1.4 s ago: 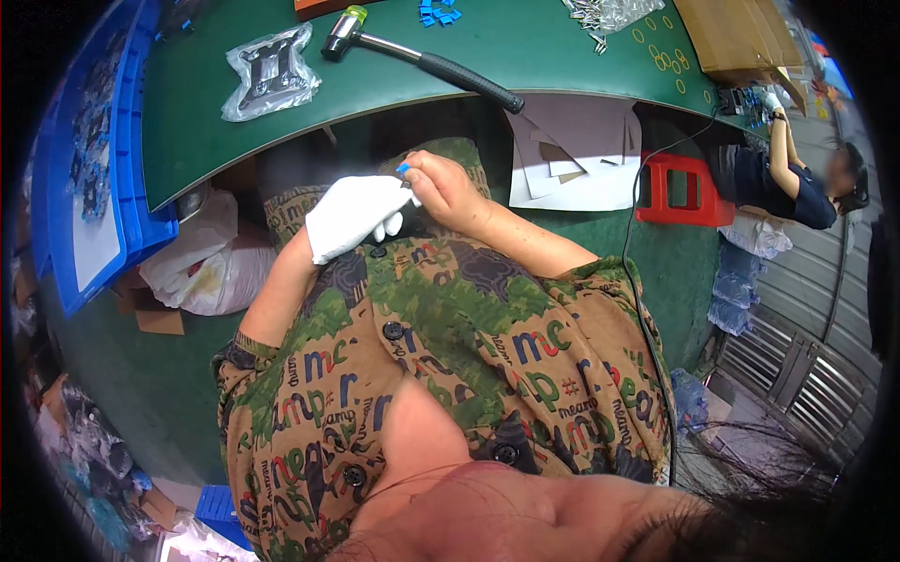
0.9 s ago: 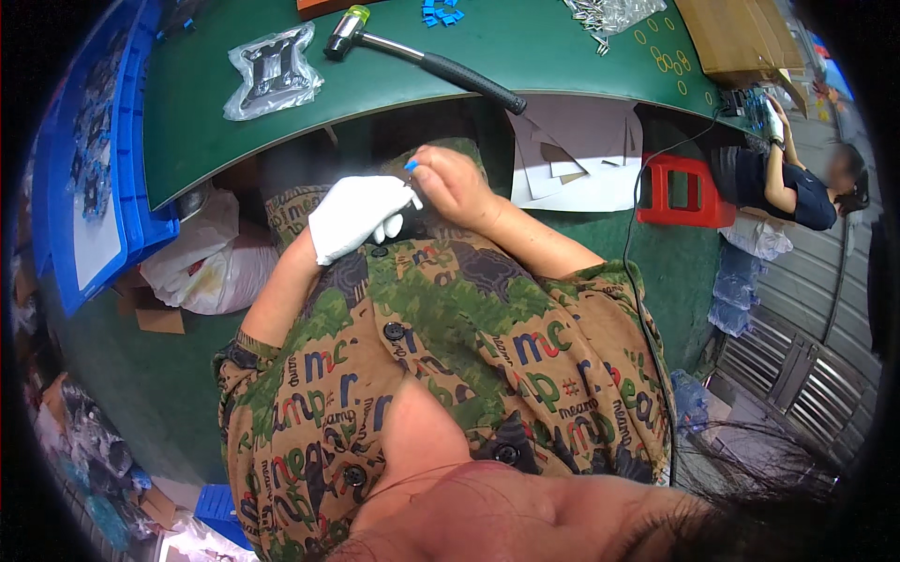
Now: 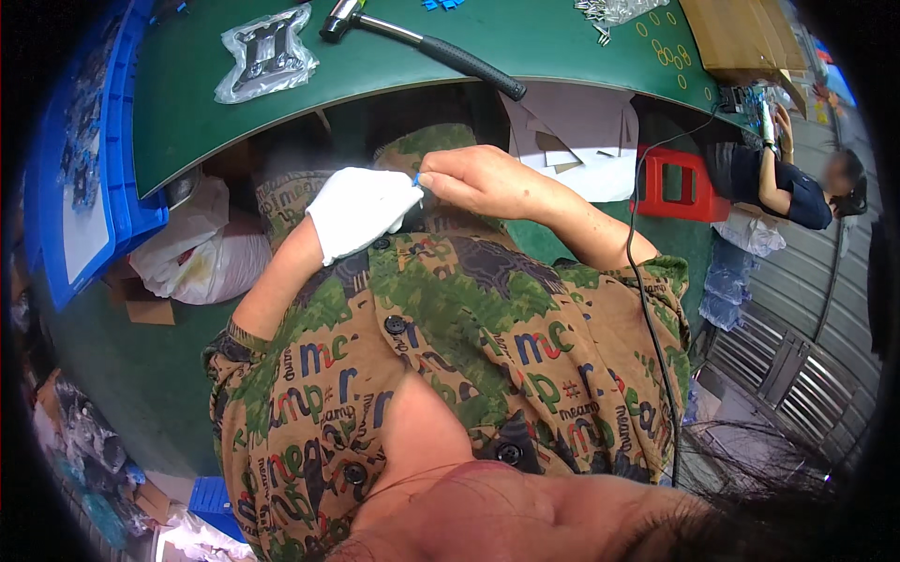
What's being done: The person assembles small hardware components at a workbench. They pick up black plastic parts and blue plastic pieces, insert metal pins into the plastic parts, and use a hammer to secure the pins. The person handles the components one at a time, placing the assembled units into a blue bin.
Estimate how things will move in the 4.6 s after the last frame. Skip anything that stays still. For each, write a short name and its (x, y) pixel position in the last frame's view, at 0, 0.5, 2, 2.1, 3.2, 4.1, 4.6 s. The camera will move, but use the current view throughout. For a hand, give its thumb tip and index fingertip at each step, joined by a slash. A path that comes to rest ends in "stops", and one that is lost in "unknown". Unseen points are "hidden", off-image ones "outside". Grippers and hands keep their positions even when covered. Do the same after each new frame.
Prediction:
black plastic frame part: (419, 211) (420, 211) (380, 157) (383, 158) (416, 166) (406, 180) (396, 191)
small blue plastic piece: (416, 178) (418, 179) (345, 188) (349, 185) (365, 186) hidden hidden
single metal pin: hidden hidden hidden hidden (555, 78) (406, 139) (385, 153)
small bunch of metal pins: (603, 35) (603, 35) (584, 37) (581, 34) (555, 27) stops
left hand: (416, 194)/(401, 212) (416, 198)/(403, 211) (367, 158)/(385, 123) (373, 155)/(391, 123) (396, 146)/(416, 128) (399, 160)/(400, 147) (382, 170)/(398, 174)
right hand: (427, 182)/(437, 186) (429, 182)/(438, 186) (587, 44)/(588, 35) (580, 44)/(581, 34) (557, 84)/(566, 72) (412, 156)/(422, 144) (396, 154)/(384, 142)

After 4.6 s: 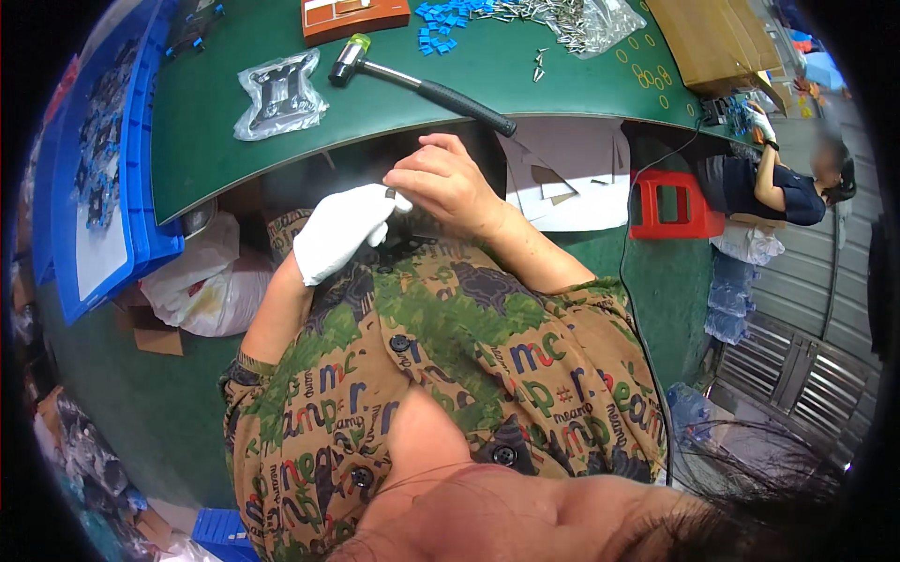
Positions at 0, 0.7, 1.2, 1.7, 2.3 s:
black plastic frame part: (402, 225) (399, 244) stops
left hand: (389, 206)/(403, 210) (391, 213)/(400, 227) stops
right hand: (401, 191)/(390, 180) (407, 195)/(400, 183) (451, 53)/(446, 45) (474, 72)/(476, 67) (465, 83)/(474, 76)

